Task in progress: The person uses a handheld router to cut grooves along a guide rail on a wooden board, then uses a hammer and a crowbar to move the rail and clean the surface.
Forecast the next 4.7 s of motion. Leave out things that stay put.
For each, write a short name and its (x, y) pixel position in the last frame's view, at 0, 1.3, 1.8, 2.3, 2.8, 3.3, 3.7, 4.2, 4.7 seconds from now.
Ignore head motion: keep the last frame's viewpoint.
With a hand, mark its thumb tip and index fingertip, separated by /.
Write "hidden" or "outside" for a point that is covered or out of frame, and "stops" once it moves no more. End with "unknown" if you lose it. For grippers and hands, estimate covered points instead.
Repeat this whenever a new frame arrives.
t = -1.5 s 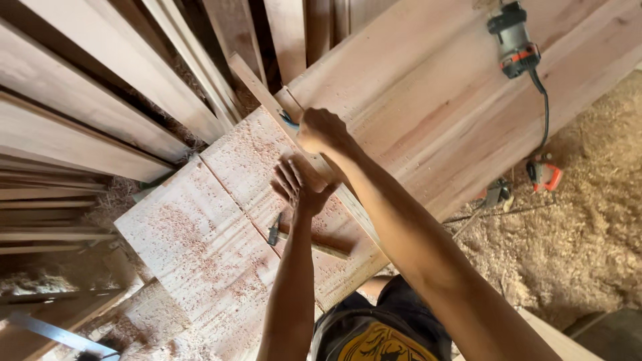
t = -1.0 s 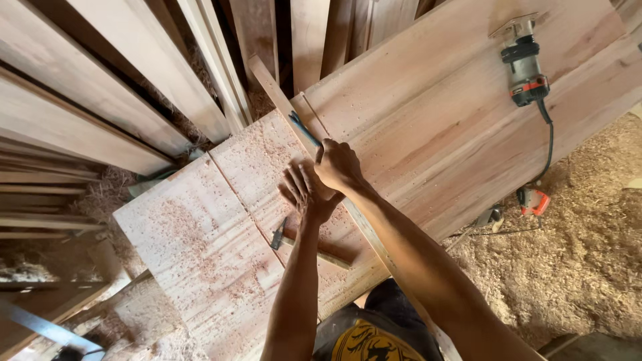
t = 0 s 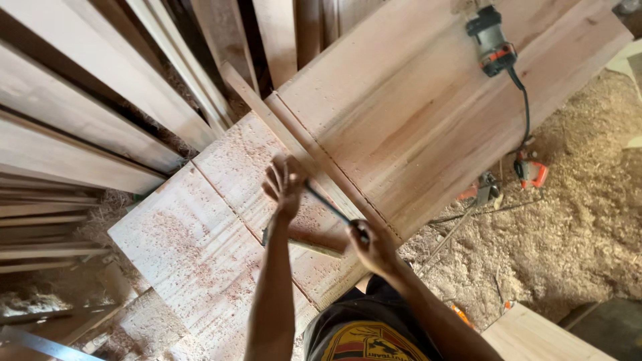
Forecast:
dark blue crowbar: (331, 208) (281, 217) stops
long wooden guide rail: (336, 194) (397, 189) (405, 202) (397, 209) (407, 191) (401, 187) (410, 193) stops
left hand: (297, 173)/(283, 162) (325, 192)/(315, 180) (361, 194)/(342, 165) (350, 197)/(329, 169) (357, 168)/(331, 154) (384, 138)/(344, 125) (387, 140)/(348, 127) stops
right hand: (348, 226)/(348, 220) (424, 267)/(440, 254) (442, 264)/(454, 249) (447, 266)/(456, 247) (446, 255)/(459, 239) (443, 250)/(455, 233) (450, 251)/(463, 233) (453, 255)/(464, 237) (457, 252)/(468, 235)

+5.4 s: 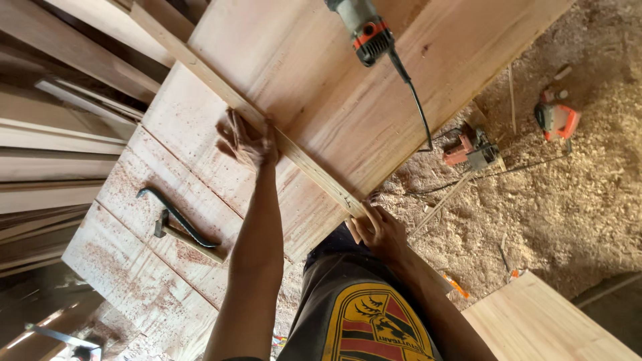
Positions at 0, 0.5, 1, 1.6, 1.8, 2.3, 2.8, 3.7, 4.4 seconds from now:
wooden-handled hammer: (189, 241) (189, 241) (189, 241) (189, 241) (189, 241) (189, 241) (212, 225) (356, 271) (378, 224)
long wooden guide rail: (309, 165) (307, 162) (312, 168) (306, 168) (307, 167) (316, 157) (345, 142) (334, 160) (325, 157)
left hand: (270, 115)/(232, 110) (270, 113)/(230, 107) (271, 115)/(232, 108) (273, 118)/(233, 110) (274, 117)/(234, 110) (284, 112)/(248, 97) (322, 105)/(281, 79) (310, 138)/(266, 100) (302, 136)/(257, 98)
right hand: (355, 221)/(363, 202) (355, 221)/(362, 200) (354, 223)/(364, 203) (349, 217)/(350, 205) (348, 216)/(351, 203) (310, 239)/(305, 230) (255, 251)/(253, 245) (359, 282)/(365, 276) (381, 241)/(391, 226)

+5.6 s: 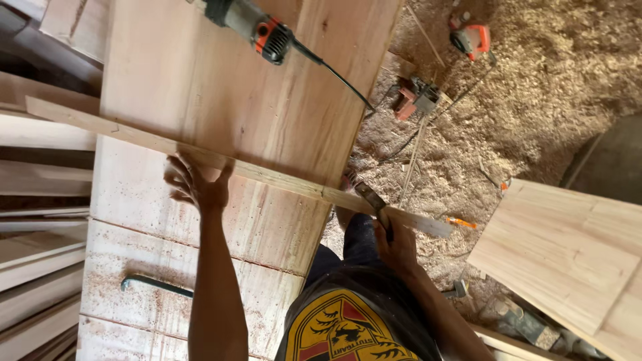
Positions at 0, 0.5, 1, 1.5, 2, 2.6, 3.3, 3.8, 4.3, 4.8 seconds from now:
wooden-handled hammer: (381, 214) (247, 145) (146, 132) (132, 114) (119, 103) (106, 104) (150, 260) (169, 260) stops
long wooden guide rail: (271, 178) (252, 179) (249, 172) (237, 162) (236, 162) (235, 158) (235, 171) stops
gray and black handheld router: (244, 20) (244, 20) (244, 20) (244, 20) (244, 20) (244, 20) (244, 20) (232, 15) (301, 147) (344, 183)
left hand: (231, 160)/(177, 149) (219, 153)/(165, 157) (218, 146)/(164, 143) (213, 136)/(159, 138) (212, 137)/(160, 137) (210, 136)/(157, 135) (205, 147)/(163, 150) (200, 147)/(153, 144) (196, 165)/(154, 163) (302, 227)/(303, 210)
right hand: (375, 222)/(381, 219) (254, 161)/(252, 142) (157, 140)/(140, 122) (141, 123)/(130, 106) (129, 109)/(107, 85) (114, 110)/(85, 88) (114, 220)/(113, 217) (226, 43)/outside (298, 178)/(302, 135) (342, 216)/(351, 171)

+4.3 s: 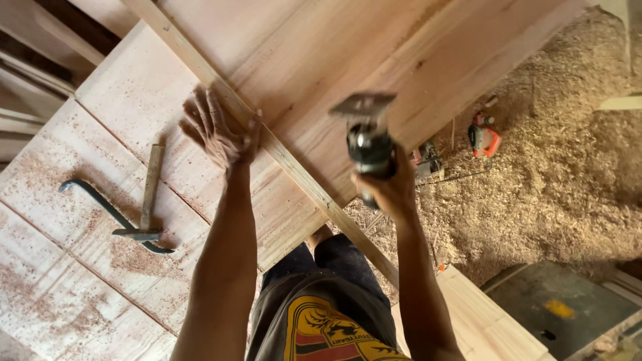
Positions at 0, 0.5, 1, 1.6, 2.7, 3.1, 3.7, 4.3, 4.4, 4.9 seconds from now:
gray and black handheld router: (369, 148) (387, 203) (353, 194) (448, 242) (471, 222) (459, 221) (395, 205) (392, 195) stops
left hand: (254, 109)/(213, 84) (328, 221)/(335, 205) (377, 214)/(377, 180) (455, 242)/(474, 242) (464, 279)/(462, 244) (451, 250)/(449, 226) (324, 199)/(316, 183) (330, 208)/(318, 186) (332, 209)/(318, 187) (340, 216)/(318, 187)
right hand: (357, 177)/(379, 140) (375, 230)/(402, 195) (392, 265)/(390, 256) (436, 226)/(459, 210) (444, 208)/(473, 188) (434, 212)/(454, 185) (374, 210)/(371, 184) (371, 206)/(365, 181) (371, 205)/(365, 181) (365, 204)/(360, 180)

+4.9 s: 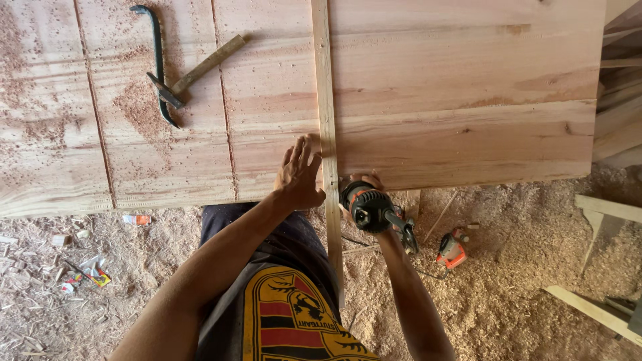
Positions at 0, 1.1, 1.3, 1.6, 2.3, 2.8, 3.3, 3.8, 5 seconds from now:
gray and black handheld router: (365, 204) (362, 196) (363, 192) (364, 188) (366, 173) (363, 159) (362, 140) (364, 128) (362, 78)
left hand: (317, 191)/(317, 155) (325, 162)/(317, 100) (326, 161)/(317, 99) (325, 161)/(317, 99) (328, 161)/(319, 100) (329, 159)/(319, 99) (331, 158)/(319, 97) (330, 157)/(320, 95) (332, 154)/(322, 91)
right hand: (341, 199)/(353, 177) (338, 195)/(349, 173) (338, 194)/(349, 172) (339, 192)/(351, 170) (339, 181)/(350, 159) (337, 172)/(348, 152) (338, 156)/(357, 125) (338, 140)/(355, 111) (337, 93)/(346, 74)

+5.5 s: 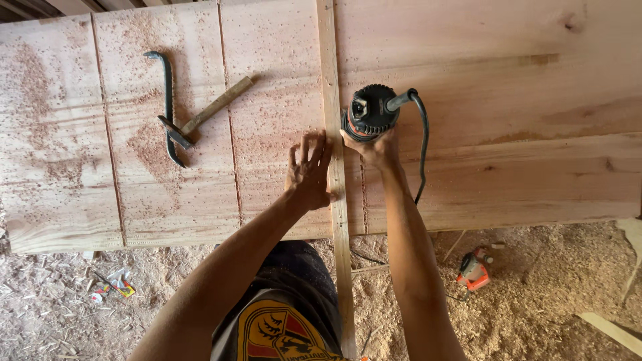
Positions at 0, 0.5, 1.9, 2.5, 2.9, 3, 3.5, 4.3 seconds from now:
gray and black handheld router: (367, 114) (369, 101) (390, 71) (393, 68) (396, 46) (396, 41) (398, 14) outside
left hand: (338, 202)/(328, 139) (341, 200)/(330, 138) (359, 103)/(341, 63) (361, 97)/(344, 60) (361, 98)/(346, 58) (362, 97)/(346, 58) (363, 95)/(348, 54) (363, 92)/(349, 52)
right hand: (342, 134)/(353, 116) (343, 120)/(355, 99) (363, 91)/(382, 62) (366, 82)/(381, 61) (367, 63)/(387, 38) (367, 58)/(389, 31) (370, 35)/(393, 8) (371, 1)/outside

